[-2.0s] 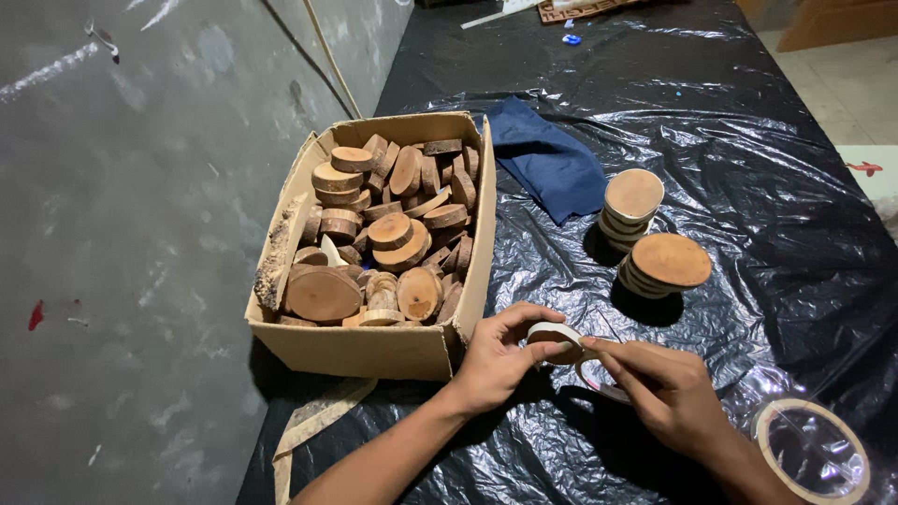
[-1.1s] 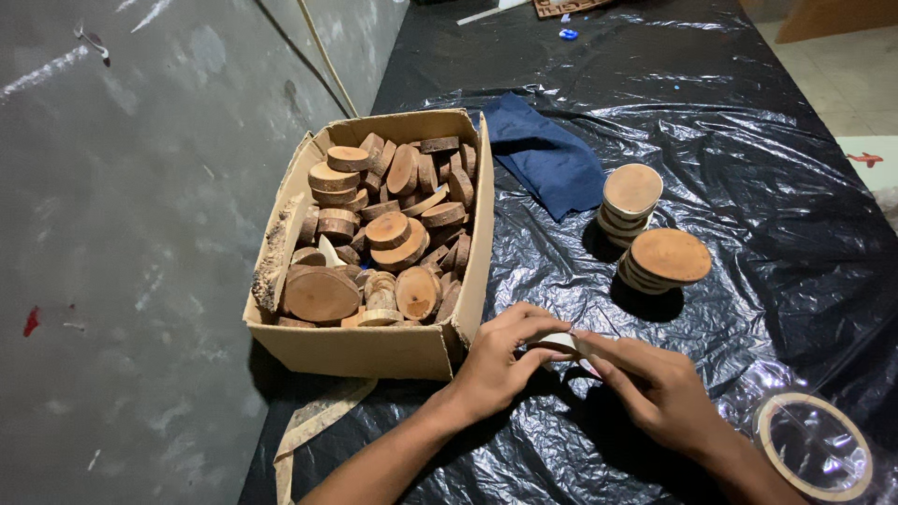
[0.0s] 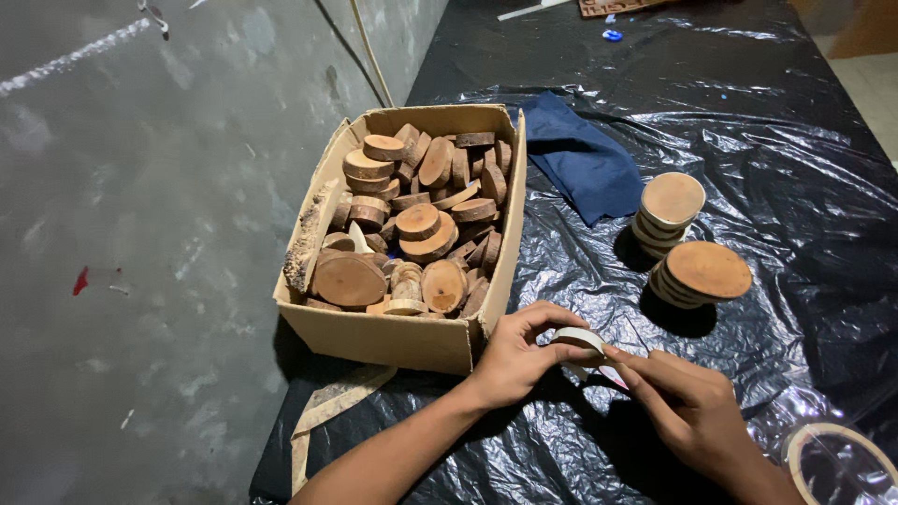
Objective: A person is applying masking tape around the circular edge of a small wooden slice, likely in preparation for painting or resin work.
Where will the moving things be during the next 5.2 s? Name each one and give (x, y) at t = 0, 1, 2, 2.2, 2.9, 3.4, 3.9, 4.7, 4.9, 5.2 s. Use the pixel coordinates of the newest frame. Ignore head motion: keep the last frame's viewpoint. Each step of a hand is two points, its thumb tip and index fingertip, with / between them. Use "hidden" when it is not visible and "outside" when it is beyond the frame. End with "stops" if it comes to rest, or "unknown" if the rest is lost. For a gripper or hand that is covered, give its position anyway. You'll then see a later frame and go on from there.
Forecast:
thin masking tape roll: (610, 373) (606, 375) (605, 377) (607, 378) (626, 375) (628, 390) (639, 388) stops
left hand: (585, 349)/(585, 326) (582, 348)/(583, 325) (582, 348)/(583, 326) (582, 347)/(581, 325) (574, 334)/(567, 312) (578, 336)/(573, 313) (596, 386)/(598, 314) (575, 384)/(608, 315) (597, 380)/(606, 314) (601, 378)/(602, 328)

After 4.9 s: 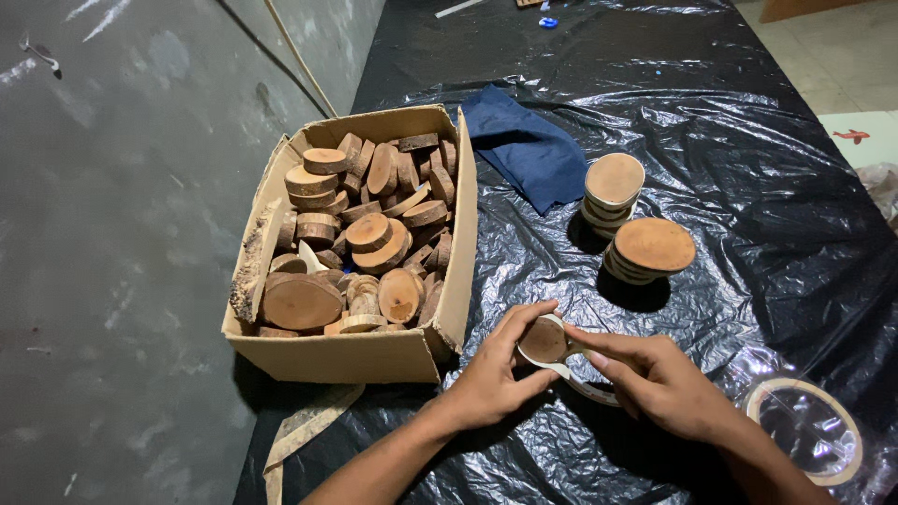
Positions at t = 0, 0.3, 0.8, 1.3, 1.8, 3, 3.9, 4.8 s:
left hand: (555, 370)/(557, 303) (559, 368)/(555, 318) (548, 375)/(558, 316) (556, 373)/(555, 326) (550, 362)/(547, 315) (536, 335)/(543, 295) (544, 339)/(538, 316) (550, 356)/(547, 319)
right hand: (593, 359)/(560, 330) (590, 364)/(558, 334) (588, 364)/(559, 332) (583, 371)/(551, 334) (586, 362)/(563, 323) (585, 365)/(556, 332) (586, 372)/(555, 326) (573, 378)/(557, 319)

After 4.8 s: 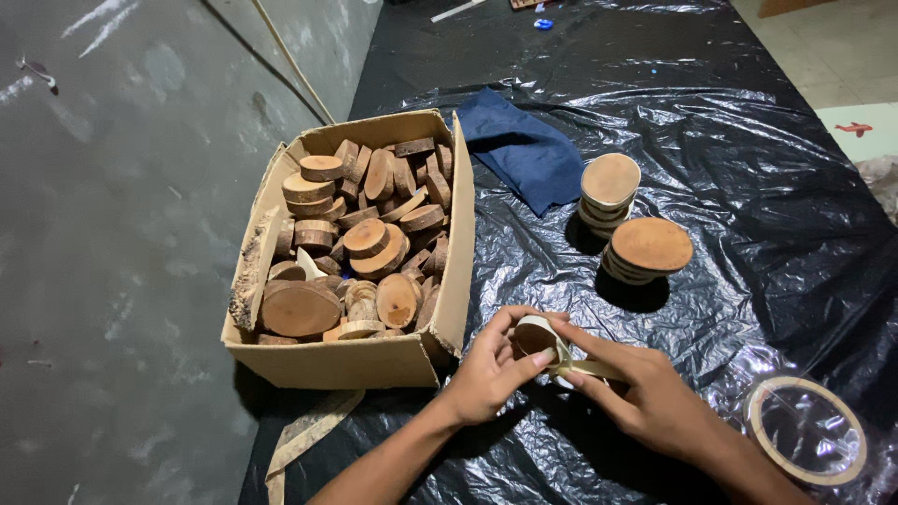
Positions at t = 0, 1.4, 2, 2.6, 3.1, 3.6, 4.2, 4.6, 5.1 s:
small round wooden slice: (537, 339) (539, 346) (530, 342) (532, 346) (531, 348) (532, 350) (524, 341) (503, 320) (519, 326)
thin masking tape roll: (589, 373) (600, 341) (597, 337) (596, 347) (592, 346) (593, 339) (594, 334) (606, 337) (590, 342)
left hand: (547, 358)/(544, 321) (526, 367)/(537, 341) (547, 357)/(543, 308) (549, 362)/(544, 316) (547, 366)/(549, 317) (552, 367)/(552, 326) (546, 349)/(535, 321) (521, 317)/(513, 308) (498, 311)/(526, 307)
right hand: (571, 380)/(554, 320) (578, 365)/(559, 331) (572, 373)/(558, 325) (570, 367)/(558, 310) (563, 373)/(556, 363) (575, 372)/(568, 370) (566, 369)/(552, 355) (578, 355)/(576, 361) (559, 378)/(553, 344)

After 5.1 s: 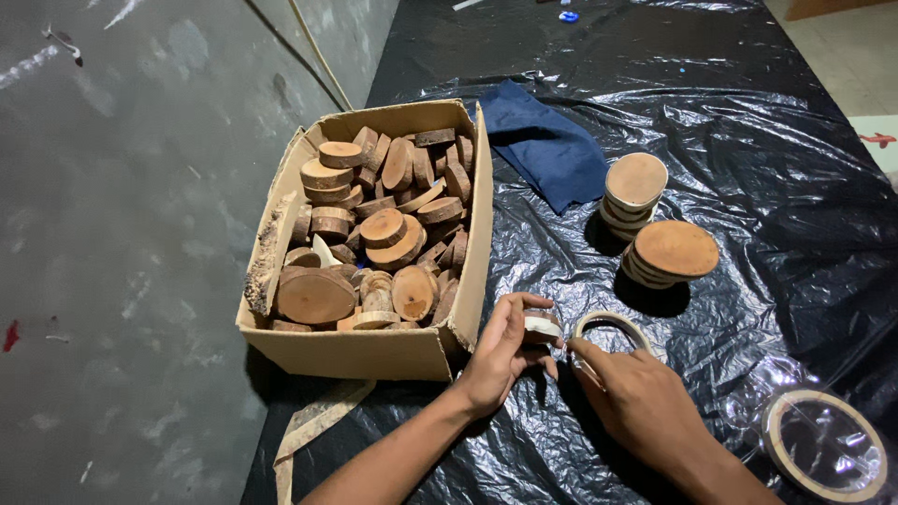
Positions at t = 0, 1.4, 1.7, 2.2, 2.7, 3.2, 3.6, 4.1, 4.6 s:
small round wooden slice: (540, 327) (574, 355) (575, 354) (572, 356) (576, 355) (567, 350) (572, 366) (686, 265) (672, 240)
left hand: (520, 310)/(547, 307) (571, 381)/(575, 324) (576, 382)/(576, 334) (576, 384)/(571, 330) (568, 370)/(577, 321) (568, 363)/(566, 311) (550, 361)/(529, 383) (545, 373)/(584, 369) (546, 365)/(582, 378)
right hand: (576, 380)/(571, 346) (588, 381)/(579, 327) (589, 382)/(604, 321) (588, 383)/(589, 340) (586, 381)/(582, 330) (579, 383)/(579, 330) (576, 379)/(569, 342) (657, 289)/(699, 245) (651, 256)/(696, 214)

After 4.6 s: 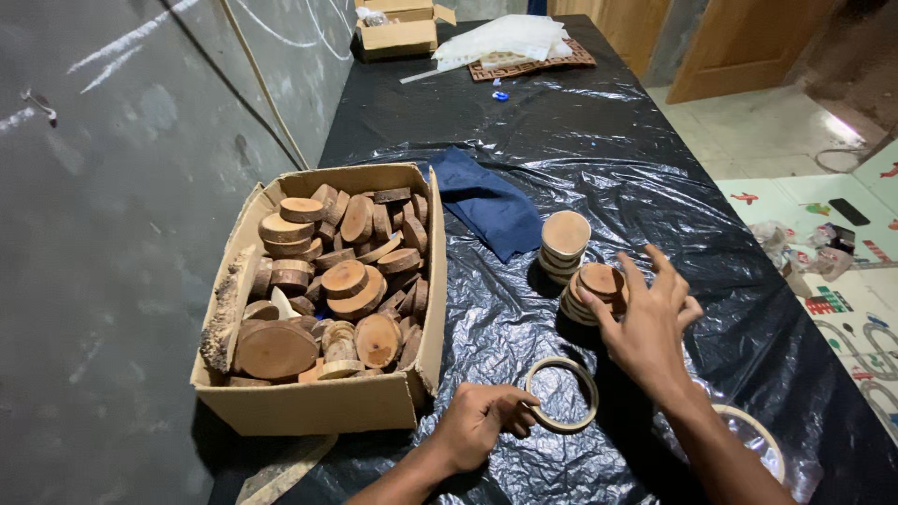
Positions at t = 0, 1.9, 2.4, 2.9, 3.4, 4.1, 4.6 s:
thin masking tape roll: (561, 394) (546, 385) (552, 399) (570, 376) (573, 362) (568, 371) (569, 391)
small round wooden slice: (344, 278) (359, 257) (513, 387) (525, 402) (550, 442) (509, 383) (513, 383)
left hand: (508, 396)/(538, 408) (394, 265)/(351, 229) (524, 391)/(504, 365) (503, 384)/(503, 375) (557, 466)/(554, 386) (531, 411)/(514, 345) (509, 395)/(520, 366)
right hand: (586, 295)/(616, 259) (546, 397)/(552, 412) (545, 428)/(556, 428) (583, 375)/(574, 370) (585, 363)/(576, 355) (585, 374)/(575, 363) (576, 386)/(565, 370)

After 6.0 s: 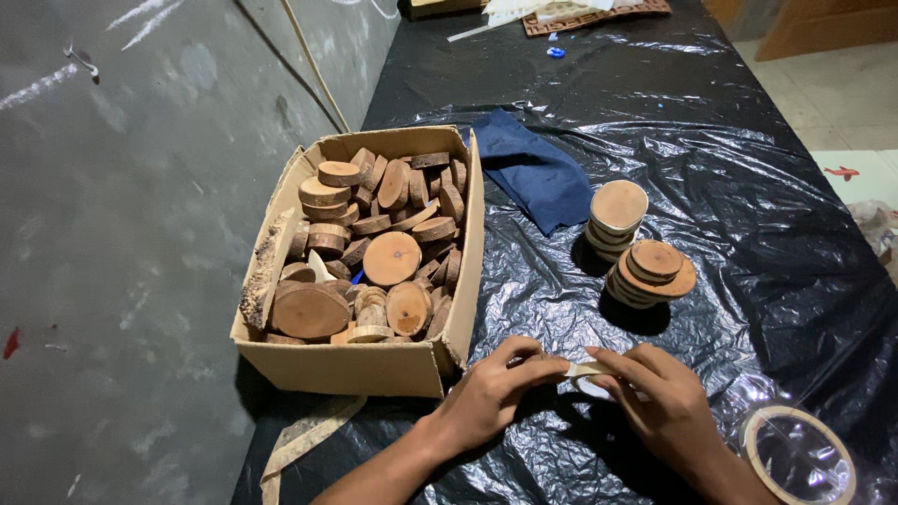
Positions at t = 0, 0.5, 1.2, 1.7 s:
thin masking tape roll: (606, 382) (610, 386) (600, 403) (600, 404)
left hand: (526, 381)/(565, 364) (536, 370)/(560, 355) (532, 350)/(543, 332) (553, 375)/(553, 334)
right hand: (598, 382)/(590, 348) (618, 373)/(602, 346) (592, 391)/(575, 359) (591, 399)/(571, 363)

